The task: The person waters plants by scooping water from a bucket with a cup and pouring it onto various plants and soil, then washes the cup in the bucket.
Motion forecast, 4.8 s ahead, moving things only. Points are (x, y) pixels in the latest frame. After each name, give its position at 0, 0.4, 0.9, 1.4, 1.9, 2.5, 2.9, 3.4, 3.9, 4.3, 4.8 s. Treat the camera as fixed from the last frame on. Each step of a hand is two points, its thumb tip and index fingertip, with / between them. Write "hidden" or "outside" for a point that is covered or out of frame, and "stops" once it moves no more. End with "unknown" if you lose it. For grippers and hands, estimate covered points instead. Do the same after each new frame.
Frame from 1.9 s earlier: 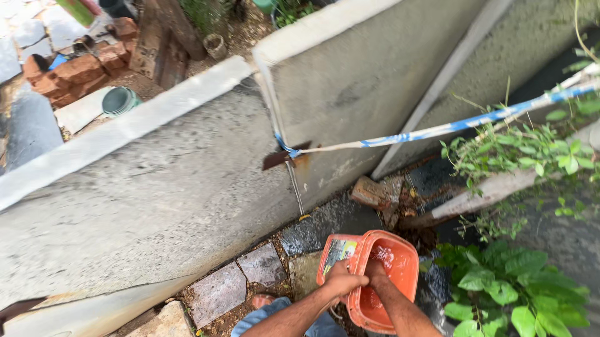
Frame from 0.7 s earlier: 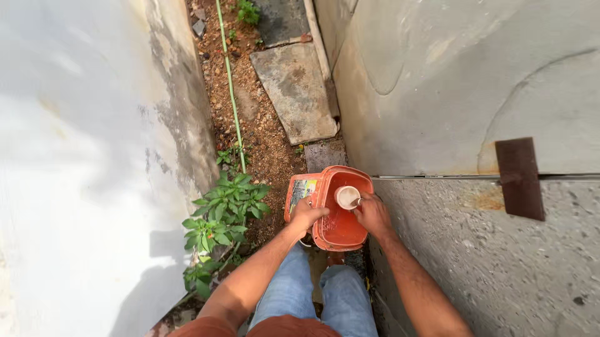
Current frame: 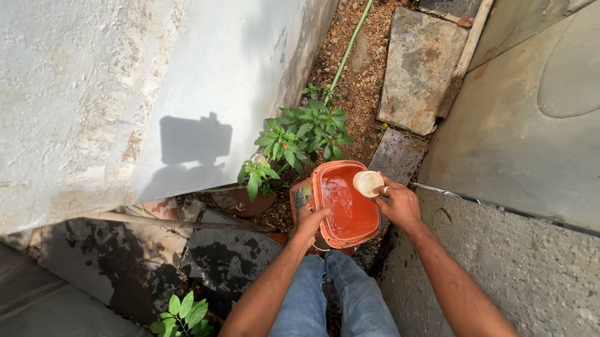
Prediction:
orange plastic bucket: (339, 204) (312, 211) (299, 220) (275, 232) (243, 240) (236, 250) (239, 249) (237, 233) (234, 229) (242, 232) (237, 223)
small white cup: (369, 184) (339, 190) (327, 204) (294, 205) (246, 177) (247, 193) (258, 209) (235, 208) (242, 225) (262, 218) (243, 214)
left hand: (328, 210)/(327, 202) (303, 220)/(301, 212) (287, 234)/(284, 227) (267, 246)/(265, 240) (236, 255)/(233, 251) (232, 264)/(228, 258) (233, 263)/(231, 259) (233, 247)/(230, 243) (226, 245)/(224, 237) (233, 244)/(234, 233) (231, 234)/(228, 226)
right hand: (374, 198)/(377, 192) (345, 203)/(346, 196) (333, 218)/(334, 212) (299, 218)/(303, 209) (251, 187)/(257, 178) (252, 206)/(259, 192) (259, 219)/(265, 206) (233, 213)/(240, 200) (243, 234)/(250, 220) (258, 220)/(268, 213) (249, 225)/(249, 217)

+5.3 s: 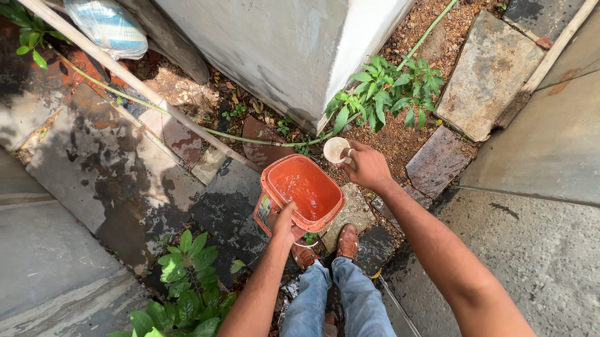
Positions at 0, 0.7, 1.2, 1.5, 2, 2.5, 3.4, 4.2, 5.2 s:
orange plastic bucket: (299, 193) (310, 192) (317, 192) (324, 195) (331, 203) (360, 215) (338, 209) (349, 194) (395, 179)
small white cup: (337, 151) (352, 150) (382, 136) (389, 111) (341, 195) (347, 213) (367, 184) (470, 116) (437, 139)
left hand: (294, 205)/(285, 199) (305, 207)/(295, 202) (312, 205)/(302, 203) (317, 207)/(308, 201) (327, 213)/(320, 206) (353, 225)/(352, 213) (331, 218)/(327, 208) (341, 203)/(332, 197) (375, 188)/(372, 178)
right hand: (341, 166)/(345, 158) (354, 164)/(360, 156) (380, 138)/(391, 131) (385, 123)/(396, 117) (344, 209)/(348, 199) (342, 214)/(346, 208) (367, 200)/(373, 191) (464, 131)/(476, 124) (441, 153)/(449, 142)

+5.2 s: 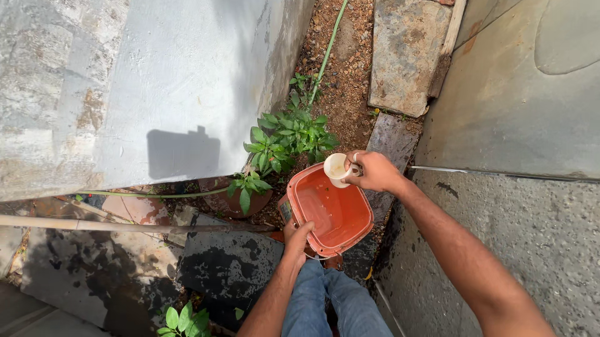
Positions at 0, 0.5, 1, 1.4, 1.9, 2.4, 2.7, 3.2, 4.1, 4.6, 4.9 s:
orange plastic bucket: (327, 209) (318, 225) (298, 239) (267, 243) (211, 276) (217, 272) (223, 279) (219, 280) (202, 321) hidden hidden
small white cup: (338, 169) (317, 225) (290, 226) (264, 227) (276, 237) (267, 229) (254, 236) (254, 240) (305, 208) (386, 190) (385, 194)
left hand: (311, 225)/(308, 214) (304, 242)/(304, 222) (293, 256)/(291, 236) (254, 267)/(253, 257) (213, 294)/(212, 286) (222, 292)/(219, 280) (224, 292)/(230, 293) (269, 247)/(245, 236) (289, 196)/(303, 196) (365, 185)/(375, 179) (366, 180)/(369, 173)
right hand: (346, 181)/(349, 168) (311, 220)/(320, 214) (303, 220)/(307, 215) (277, 234)/(277, 229) (288, 249)/(285, 240) (278, 238)/(277, 231) (264, 247)/(263, 237) (268, 248)/(266, 239) (314, 230)/(317, 222) (382, 219)/(388, 207) (382, 222)/(391, 197)

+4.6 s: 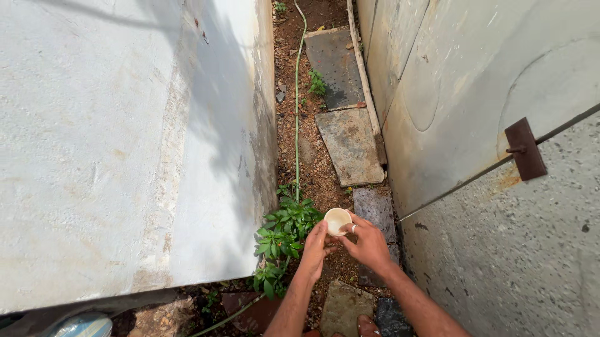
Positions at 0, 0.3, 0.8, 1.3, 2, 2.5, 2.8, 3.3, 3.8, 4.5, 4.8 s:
small white cup: (337, 223) (338, 226) (337, 222) (357, 187) (348, 141) (330, 115) (318, 94) (315, 67) (324, 35) (320, 8) outside
left hand: (323, 224)/(332, 221) (325, 222)/(330, 219) (325, 222)/(332, 218) (349, 187)/(349, 188) (340, 141)/(337, 142) (317, 113)/(321, 111) (308, 92)/(313, 94) (303, 71)/(307, 74) (310, 41)/(313, 43) (307, 32)/(309, 35) (304, 25)/(308, 25)
right hand: (342, 240)/(343, 231) (341, 241)/(340, 224) (339, 239)/(336, 224) (360, 200)/(360, 190) (351, 149)/(350, 142) (332, 123)/(333, 117) (319, 103)/(321, 99) (314, 75)/(317, 71) (323, 42)/(327, 40) (318, 13)/(323, 11) (312, 3)/outside

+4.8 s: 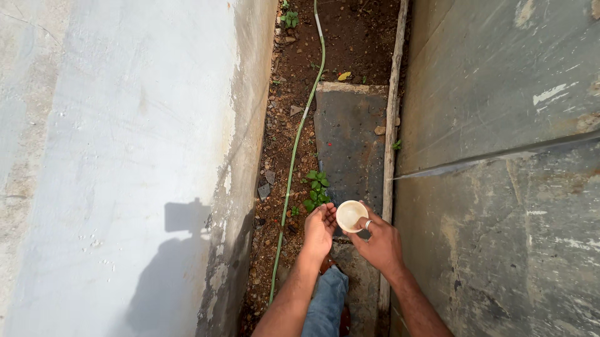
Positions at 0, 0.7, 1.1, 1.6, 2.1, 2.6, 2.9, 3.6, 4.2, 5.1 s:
small white cup: (352, 217) (335, 129) (348, 63) (361, 16) outside outside outside outside outside (306, 17)
left hand: (322, 204)/(330, 204) (317, 127)/(329, 125) (321, 90)/(331, 93) (340, 21)/(349, 22) outside outside outside outside outside (302, 13)/(303, 22)
right hand: (348, 229)/(357, 224) (332, 133)/(339, 126) (344, 74)/(348, 73) (358, 13)/(363, 10) outside outside outside outside outside (311, 10)/(313, 21)

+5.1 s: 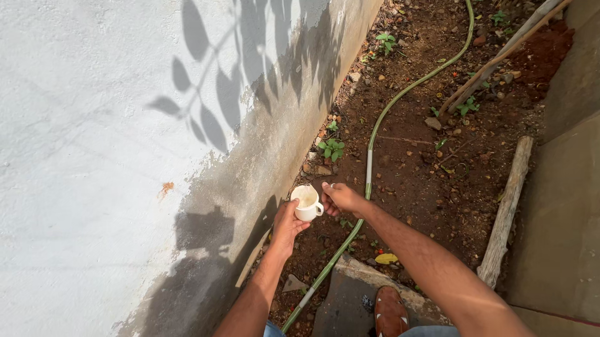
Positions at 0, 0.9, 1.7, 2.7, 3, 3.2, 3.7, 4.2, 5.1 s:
small white cup: (306, 202) (306, 198) (303, 180) (365, 126) (367, 124) (365, 124) (356, 120) (358, 121) (357, 125)
left hand: (296, 201)/(300, 204) (297, 199)/(294, 197) (284, 193)/(286, 187) (302, 204)/(300, 201) (322, 223)/(317, 214) (328, 235)/(322, 224) (337, 224)/(330, 216) (345, 205)/(341, 199) (413, 198)/(399, 170)
right hand: (324, 183)/(325, 201) (323, 180)/(321, 191) (316, 184)/(316, 188) (378, 124)/(376, 133) (378, 124)/(375, 130) (375, 123)/(373, 129) (366, 120)/(363, 127) stops

